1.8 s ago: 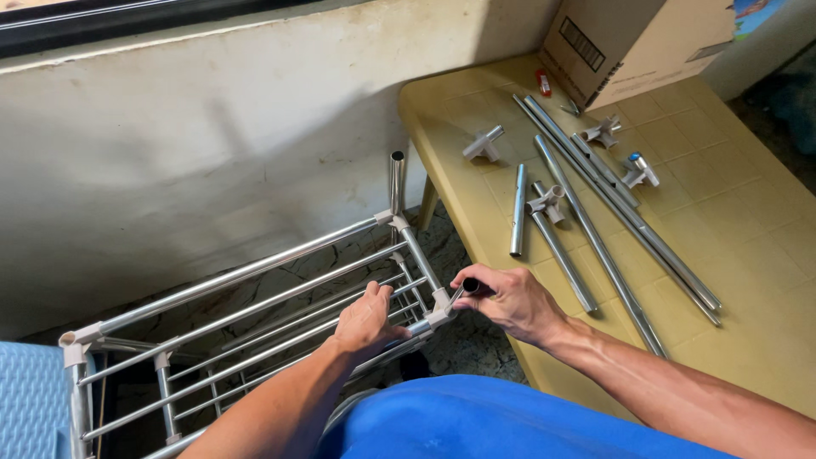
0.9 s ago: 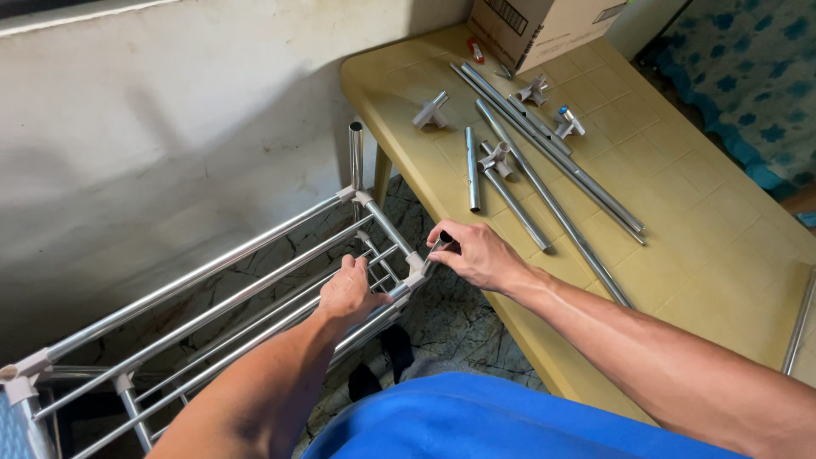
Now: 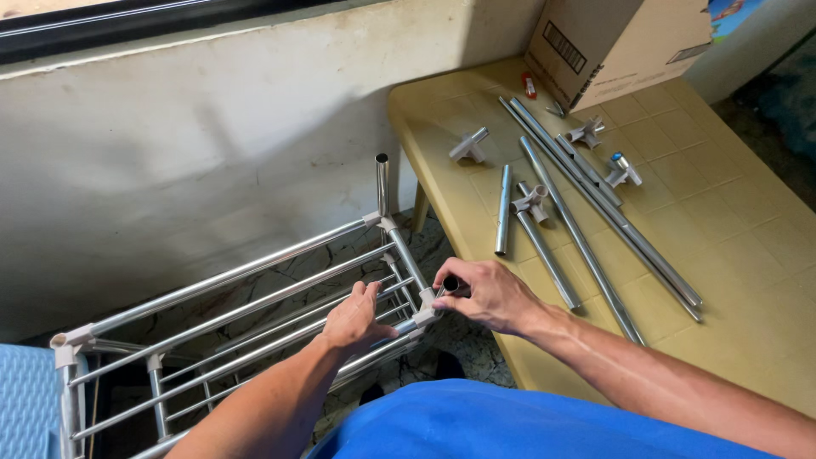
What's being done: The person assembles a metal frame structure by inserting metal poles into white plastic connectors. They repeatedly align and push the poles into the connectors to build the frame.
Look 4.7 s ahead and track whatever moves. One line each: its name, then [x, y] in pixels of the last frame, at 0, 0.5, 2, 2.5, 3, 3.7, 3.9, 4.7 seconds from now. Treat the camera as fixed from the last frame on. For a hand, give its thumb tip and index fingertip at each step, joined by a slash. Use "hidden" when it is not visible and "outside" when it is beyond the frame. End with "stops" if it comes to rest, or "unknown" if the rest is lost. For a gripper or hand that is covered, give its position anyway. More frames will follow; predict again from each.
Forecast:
left hand: [395, 339]/[375, 286] [396, 337]/[377, 285] [424, 338]/[416, 306] [452, 319]/[444, 305] [455, 315]/[443, 300] [458, 320]/[439, 305] stops
right hand: [436, 305]/[436, 283] [431, 304]/[438, 288] [445, 312]/[437, 281] [440, 310]/[447, 290] [443, 312]/[447, 292] [446, 315]/[445, 292] [446, 317]/[455, 294] [442, 318]/[443, 290]

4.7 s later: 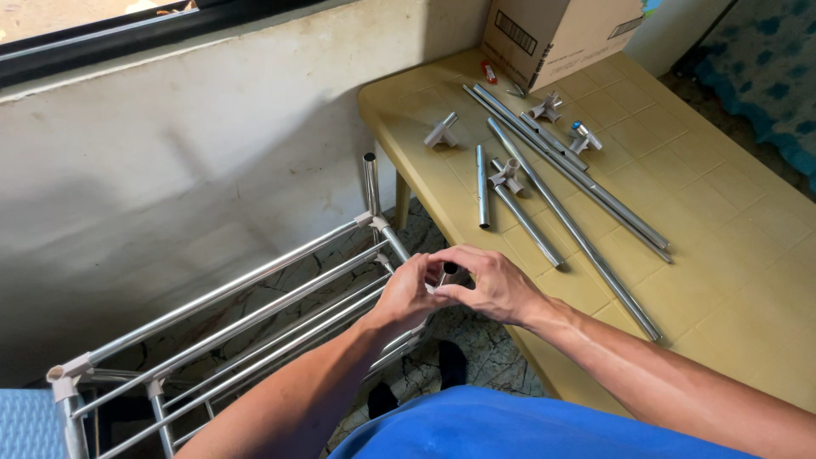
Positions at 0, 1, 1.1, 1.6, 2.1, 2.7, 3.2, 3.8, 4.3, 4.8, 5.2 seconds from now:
left hand: [452, 296]/[437, 279] [453, 296]/[446, 283] [455, 295]/[448, 276] [452, 285]/[442, 274] [455, 288]/[437, 276] [457, 283]/[439, 276] [458, 284]/[435, 279] [455, 284]/[445, 273] [461, 280]/[437, 276] [459, 283]/[436, 277] [454, 292]/[441, 284]
right hand: [438, 287]/[436, 262] [436, 284]/[453, 265] [435, 284]/[453, 262] [437, 280]/[447, 260] [440, 281]/[442, 264] [445, 280]/[442, 263] [457, 280]/[437, 261] [451, 284]/[466, 266] [452, 275]/[447, 260] [453, 281]/[437, 261] [446, 283]/[453, 263]

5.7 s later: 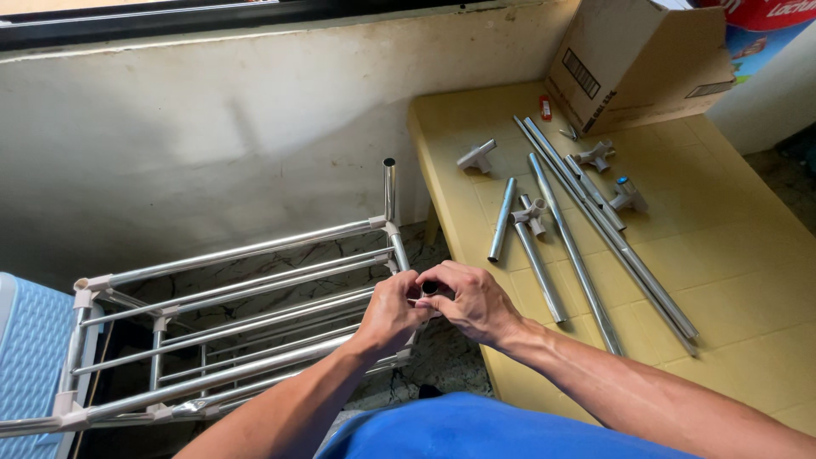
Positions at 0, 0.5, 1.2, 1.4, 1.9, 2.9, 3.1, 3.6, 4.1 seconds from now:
left hand: [434, 308]/[422, 296] [430, 305]/[412, 299] [430, 304]/[420, 300] [428, 306]/[419, 294] [429, 309]/[425, 300] [430, 306]/[426, 300] [428, 305]/[425, 297] [441, 298]/[433, 282] [445, 266]/[452, 268]
right hand: [421, 304]/[420, 284] [421, 302]/[416, 284] [415, 301]/[423, 284] [418, 302]/[418, 279] [415, 303]/[426, 284] [467, 294]/[475, 275] [496, 292]/[504, 276] [539, 279]/[546, 269] [536, 300]/[549, 285]

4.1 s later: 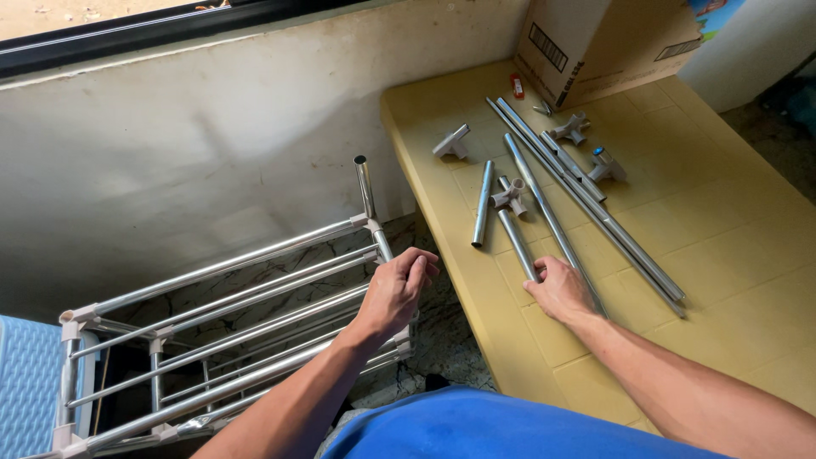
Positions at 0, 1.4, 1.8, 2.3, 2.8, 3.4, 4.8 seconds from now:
short steel tube: [523, 255] [379, 232] [322, 222] [221, 203] [86, 227] [70, 248] outside
left hand: [424, 259]/[434, 260] [381, 198]/[384, 194] [308, 205]/[294, 192] [230, 228]/[248, 229] [156, 255]/[183, 257] [131, 281]/[158, 279] [64, 282]/[54, 271]
right hand: [527, 284]/[539, 267] [426, 245]/[418, 249] [409, 229]/[399, 214] [326, 181]/[327, 182] [223, 197]/[236, 204] [198, 212]/[206, 227] [58, 278]/[85, 260]

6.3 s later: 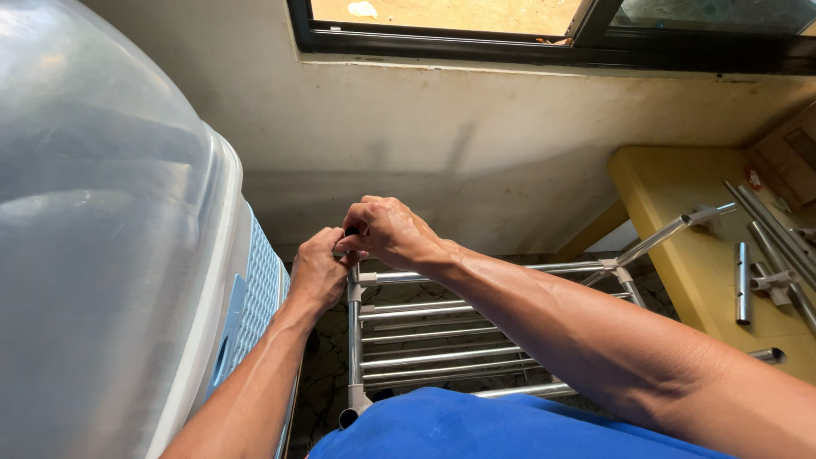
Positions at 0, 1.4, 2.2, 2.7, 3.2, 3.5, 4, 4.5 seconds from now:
left hand: [363, 251]/[350, 247] [361, 251]/[352, 240] [354, 246]/[352, 240] [360, 242]/[346, 241] [358, 243]/[354, 228] [359, 240]/[343, 235] [355, 235]/[349, 228] [356, 234]/[347, 232]

